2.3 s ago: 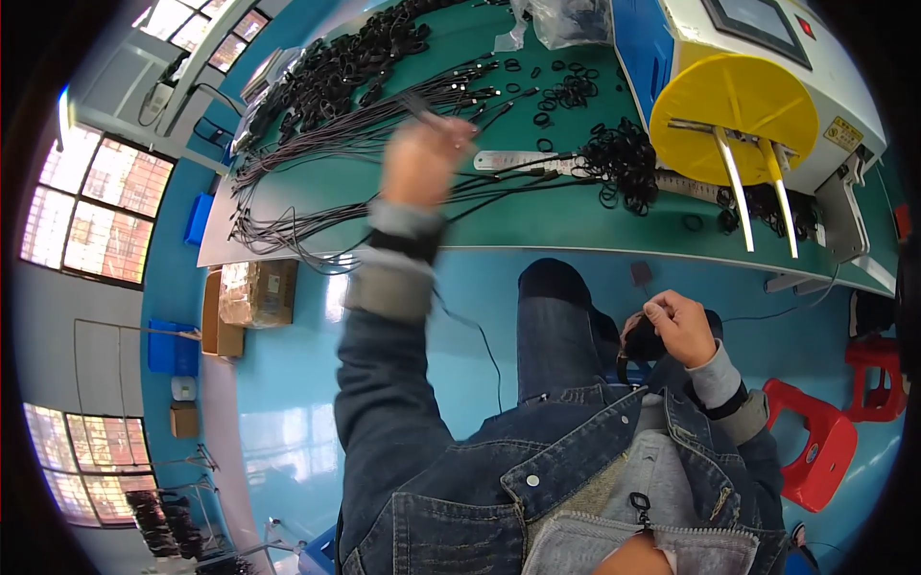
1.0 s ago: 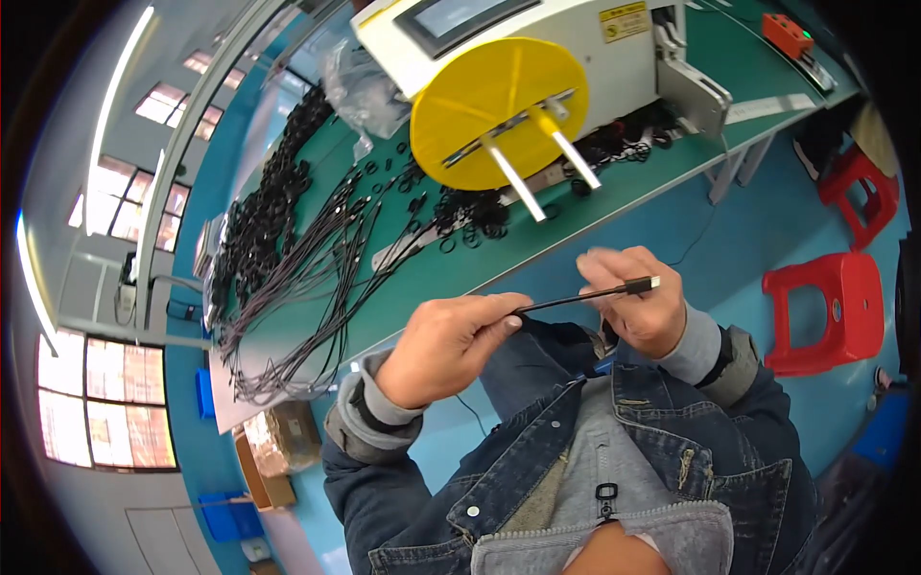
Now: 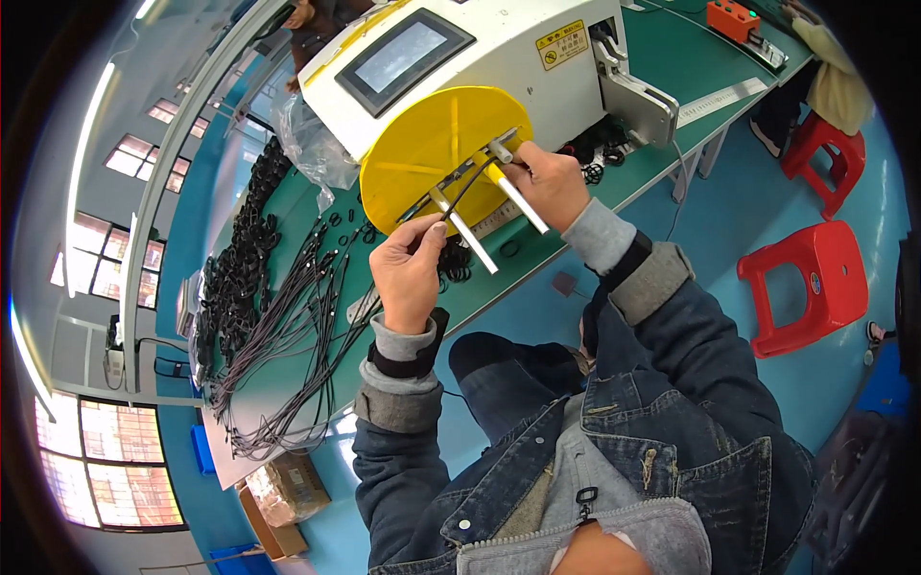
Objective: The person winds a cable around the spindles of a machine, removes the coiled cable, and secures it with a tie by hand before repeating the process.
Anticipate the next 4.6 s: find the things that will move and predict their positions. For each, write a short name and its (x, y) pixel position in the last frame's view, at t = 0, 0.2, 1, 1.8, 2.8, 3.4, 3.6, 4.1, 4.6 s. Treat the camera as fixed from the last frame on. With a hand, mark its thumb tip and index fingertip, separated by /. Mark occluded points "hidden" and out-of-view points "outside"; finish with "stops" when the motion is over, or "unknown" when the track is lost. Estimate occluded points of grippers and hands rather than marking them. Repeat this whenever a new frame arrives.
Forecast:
black cable: (458, 198) (458, 195) (467, 209) (491, 202) (501, 210) (531, 238) (557, 315) (551, 349) (543, 339)
left hand: (441, 228)/(442, 220) (437, 225)/(436, 217) (443, 258)/(432, 242) (502, 227)/(496, 204) (500, 231)/(484, 213) (534, 266)/(519, 264) (554, 334)/(543, 314) (575, 372)/(574, 342) (563, 362)/(558, 362)
right hand: (507, 170)/(518, 165) (530, 177)/(541, 175) (596, 263)/(601, 266) (523, 234)/(533, 211) (505, 230)/(511, 183) (534, 251)/(539, 234) (560, 312)/(560, 296) (546, 345)/(545, 329) (538, 348)/(531, 329)

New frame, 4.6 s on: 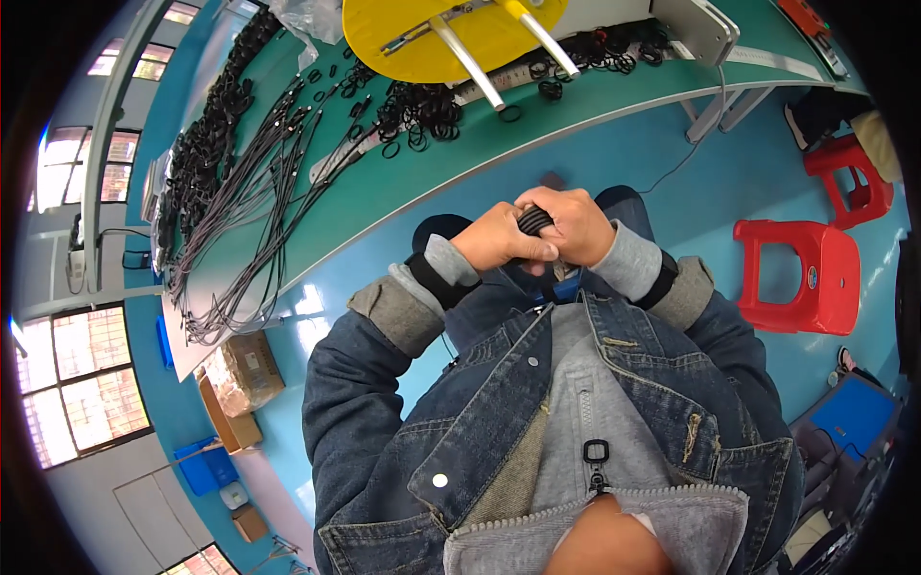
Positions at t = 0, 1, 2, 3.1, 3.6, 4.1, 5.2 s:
black cable: (534, 221) (442, 182) (533, 215) (498, 217) hidden hidden hidden
black cable: hidden hidden hidden hidden hidden (310, 147) (481, 24)
small black ring tie: (509, 114) (488, 150) (531, 198) hidden hidden hidden hidden
left hand: (555, 253)/(547, 253) (478, 180)/(478, 172) (533, 232)/(520, 199) (519, 227)/(512, 213) (251, 157)/(246, 156) (315, 152)/(313, 148) (448, 47)/(442, 42)
right hand: (526, 232)/(522, 207) (494, 145)/(499, 150) (548, 228)/(525, 181) (469, 231)/(486, 201) (506, 229)/(523, 223) (532, 235)/(541, 229) (547, 32)/(553, 23)

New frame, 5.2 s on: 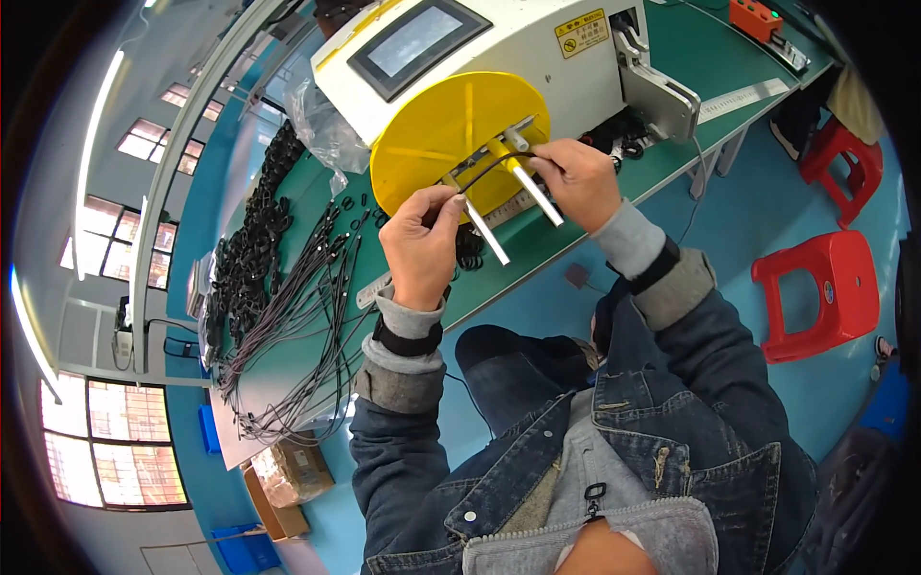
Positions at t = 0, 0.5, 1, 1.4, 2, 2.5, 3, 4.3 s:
black cable: (482, 171) (465, 182) (476, 184) (490, 193) (498, 185) (497, 193) (508, 193) (582, 357)
left hand: (459, 200)/(454, 195) (440, 216)/(435, 207) (430, 247)/(419, 229) (479, 251)/(471, 231) (501, 225)/(489, 206) (500, 229)/(450, 167) (502, 219)/(481, 179) (603, 381)/(597, 378)
right hand: (536, 164)/(540, 154) (601, 193)/(606, 188) (622, 253)/(623, 252) (617, 259)/(618, 258) (528, 219)/(544, 203) (517, 222)/(514, 140) (510, 216)/(523, 171) (587, 341)/(583, 333)

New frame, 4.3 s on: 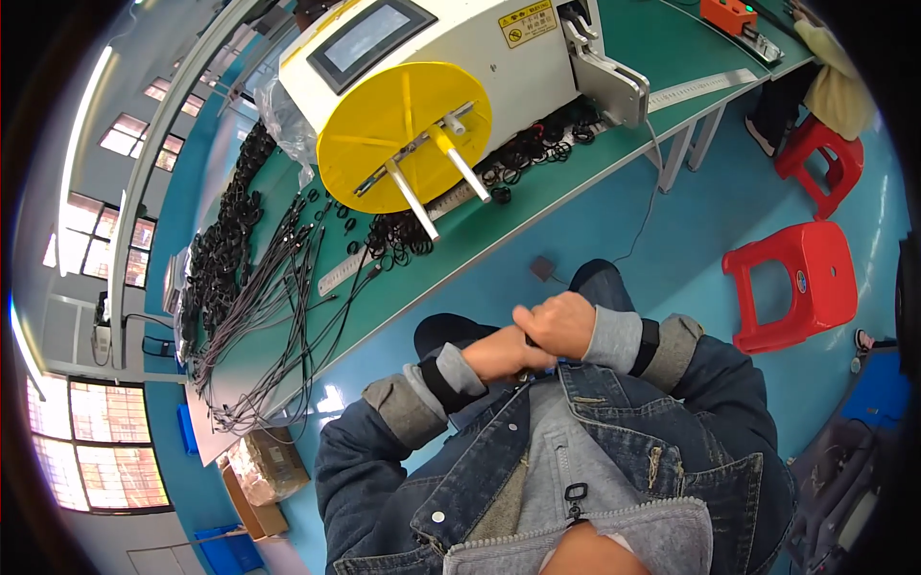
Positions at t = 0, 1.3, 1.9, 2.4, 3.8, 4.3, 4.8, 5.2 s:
black cable: (532, 341) (518, 318) (476, 213) (451, 211) (505, 280) (523, 297) (512, 310) (453, 303)
small black ring tie: hidden hidden hidden (523, 174) (497, 267) hidden hidden hidden
left hand: (552, 364)/(547, 362) (537, 334)/(539, 328) (502, 204)/(499, 205) (468, 208)/(455, 202) (528, 300)/(512, 265) (513, 293)/(484, 252) (507, 302)/(478, 260) (436, 295)/(467, 272)
right hand: (538, 326)/(534, 317) (534, 188)/(528, 183) (511, 187)/(510, 183) (524, 170)/(525, 175) (507, 301)/(491, 255) (525, 296)/(524, 292) (514, 300)/(513, 294) (490, 291)/(486, 292)

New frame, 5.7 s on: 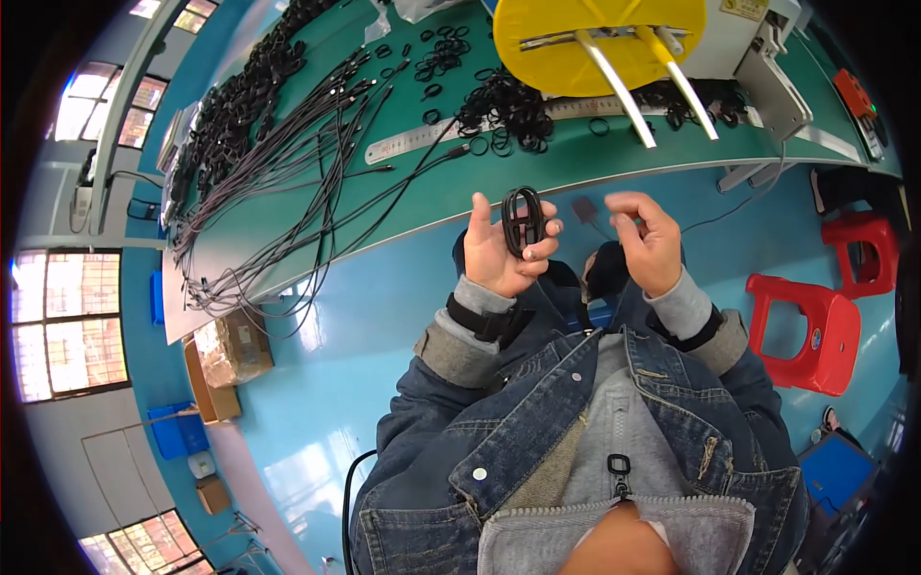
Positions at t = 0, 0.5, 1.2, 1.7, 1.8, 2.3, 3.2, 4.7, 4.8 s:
black cable: (522, 223) (291, 118) hidden hidden hidden hidden hidden hidden hidden
black cable: hidden hidden (216, 106) (450, 185) (491, 185) (616, 150) (598, 55) (644, 74) (646, 72)
left hand: (494, 194)/(547, 205) (267, 115)/(294, 112) (223, 99)/(223, 95) (415, 192)/(424, 178) (446, 196)/(455, 183) (585, 173)/(602, 144) (555, 79)/(555, 66) (651, 111)/(648, 89) (655, 122)/(653, 90)
right hand: (617, 216)/(607, 209) (608, 268)/(602, 268) (601, 278)/(599, 273) (644, 264)/(649, 199) (640, 271)/(645, 208) (732, 183)/(743, 155) (671, 93)/(679, 94) (669, 137)/(675, 139) (658, 127)/(670, 125)

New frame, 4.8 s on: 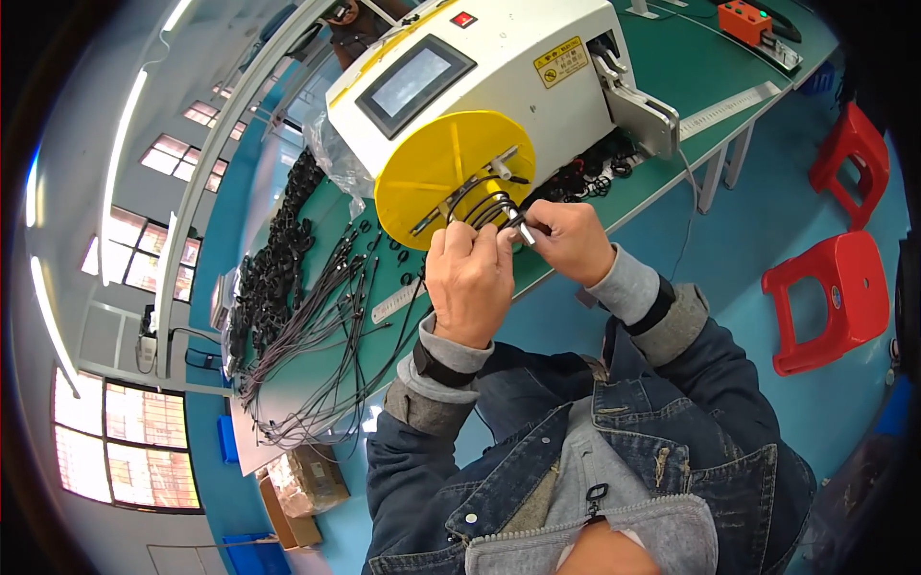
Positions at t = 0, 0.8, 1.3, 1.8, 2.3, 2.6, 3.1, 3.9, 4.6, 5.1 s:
black cable: (486, 207) (504, 222) (525, 243) (562, 338) (568, 361) (533, 342) (486, 329) (554, 345) (561, 337) (500, 339)
small black ring tie: (514, 246) (514, 246) (514, 246) (514, 246) (514, 246) (514, 246) (507, 299) (556, 336) hidden hidden
left hand: (502, 243)/(487, 224) (504, 238)/(483, 223) (527, 259)/(505, 263) (573, 348)/(561, 313) (580, 380)/(576, 380) (551, 353)/(552, 355) (496, 326)/(503, 320) (568, 353)/(556, 339) (565, 341)/(550, 308) (526, 346)/(517, 330)
right hand: (522, 237)/(532, 229) (502, 243)/(510, 193) (516, 252)/(526, 231) (554, 342)/(564, 320) (564, 356)/(567, 346) (541, 338)/(535, 324) (511, 294)/(517, 303) (567, 347)/(566, 328) (556, 345)/(552, 330) (549, 313)/(545, 312)

